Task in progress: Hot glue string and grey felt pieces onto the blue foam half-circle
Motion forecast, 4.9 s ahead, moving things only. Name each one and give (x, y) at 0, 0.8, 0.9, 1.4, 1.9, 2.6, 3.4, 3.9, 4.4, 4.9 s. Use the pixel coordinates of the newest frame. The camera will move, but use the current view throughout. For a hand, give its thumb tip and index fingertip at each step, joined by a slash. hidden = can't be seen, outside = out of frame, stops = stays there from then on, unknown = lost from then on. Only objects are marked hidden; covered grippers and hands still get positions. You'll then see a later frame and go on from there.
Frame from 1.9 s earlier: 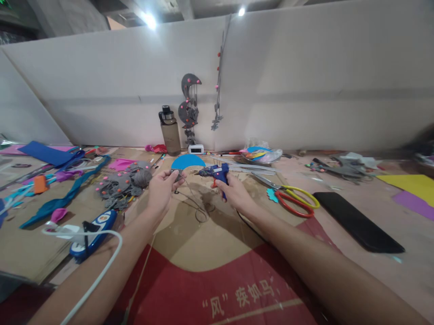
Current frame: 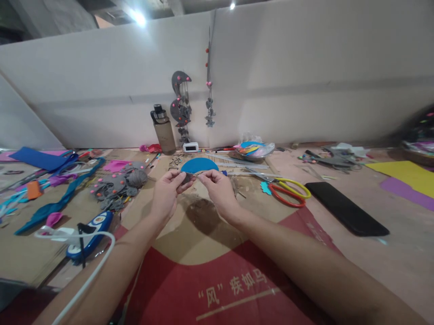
blue foam crescent with grey felt: (200, 164) (203, 165) (203, 166) (203, 169) (203, 169) (205, 170) (205, 169) (211, 167) (186, 169) (183, 168)
left hand: (187, 173)/(184, 174) (188, 173)/(189, 174) (189, 173)/(189, 175) (188, 174)/(190, 178) (187, 176)/(189, 178) (189, 178)/(191, 179) (187, 177)/(189, 176) (193, 179)/(186, 176) (196, 182)/(193, 184) (197, 181)/(189, 181)

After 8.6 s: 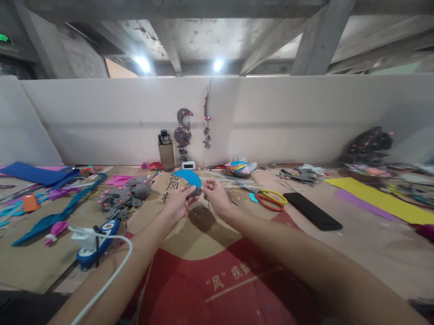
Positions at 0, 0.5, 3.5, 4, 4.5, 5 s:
black smartphone: (312, 210) (312, 210) (306, 205) stops
right hand: (201, 187)/(207, 181) (200, 190)/(205, 186) (312, 192)/(312, 206) (307, 194)/(312, 205) (290, 203)/(311, 206) (275, 190)/(281, 183)

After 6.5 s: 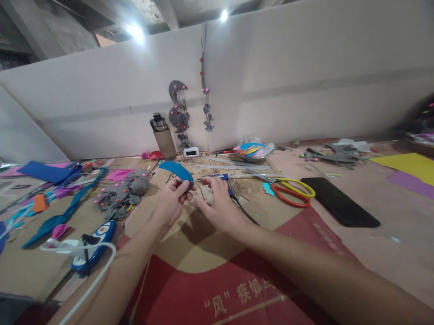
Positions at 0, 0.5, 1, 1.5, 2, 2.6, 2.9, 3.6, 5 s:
blue foam crescent with grey felt: (178, 170) (165, 168) (190, 213) (184, 204) (185, 200) (185, 200) (185, 200) (182, 197) (187, 168)
blue hot glue gun: (224, 180) (217, 181) (220, 176) (221, 153) (214, 162) (213, 163) (213, 162) (218, 159) hidden
thin grey string: (201, 191) (193, 208) (205, 208) hidden hidden hidden hidden hidden (201, 207)
left hand: (189, 181)/(186, 183) (171, 177)/(174, 175) (185, 197)/(186, 192) (175, 192)/(179, 187) (177, 190)/(178, 185) (173, 189)/(181, 186) (173, 188)/(181, 185) (172, 186)/(176, 182) (195, 185)/(187, 179)
right hand: (196, 196)/(200, 182) (217, 185)/(225, 181) (223, 184)/(224, 184) (224, 165)/(221, 159) (218, 175)/(212, 165) (216, 177)/(212, 169) (217, 175)/(212, 167) (221, 172)/(219, 166) (197, 182)/(201, 187)

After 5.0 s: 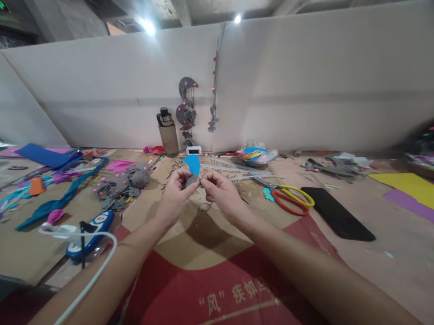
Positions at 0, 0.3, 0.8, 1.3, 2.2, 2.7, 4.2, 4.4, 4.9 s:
blue foam crescent with grey felt: (193, 164) (205, 171) (206, 173) (206, 172) (206, 174) (205, 176) (193, 178) stops
thin grey string: (203, 204) (204, 205) (204, 205) (203, 205) hidden hidden (188, 196) stops
left hand: (199, 182)/(191, 175) (198, 179)/(196, 178) (201, 180)/(200, 179) (202, 180)/(200, 180) (200, 181)/(199, 181) (200, 180)/(199, 184) (183, 177)/(181, 179) stops
right hand: (201, 179)/(205, 184) (204, 179)/(203, 182) (207, 181)/(203, 179) (206, 183)/(199, 183) (211, 184)/(200, 182) (209, 188)/(198, 185) (200, 201)/(204, 198) (200, 200)/(204, 200) (199, 206)/(204, 202)

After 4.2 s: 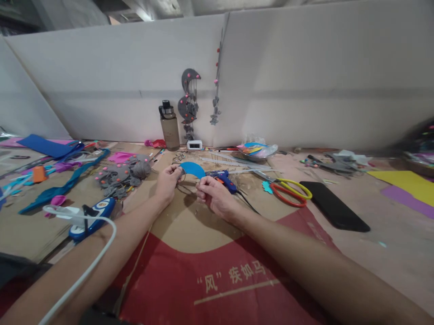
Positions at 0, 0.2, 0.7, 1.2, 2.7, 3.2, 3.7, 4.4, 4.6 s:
blue foam crescent with grey felt: (193, 169) (193, 169) (194, 169) (192, 167) (203, 165) (193, 158) (194, 161) (188, 167) (190, 170)
blue hot glue gun: (221, 177) (221, 177) (221, 177) (221, 177) (221, 177) (221, 177) (224, 167) (209, 170) (209, 170)
thin grey string: (188, 185) (188, 185) (186, 188) (186, 187) (192, 186) (189, 189) (193, 196) stops
right hand: (199, 188)/(203, 186) (199, 187)/(203, 188) (199, 193)/(203, 190) (198, 188)/(202, 190) (198, 190)/(194, 198) (211, 176)/(212, 175) (224, 179)/(226, 176) (209, 184)/(207, 178) (209, 184)/(208, 177)

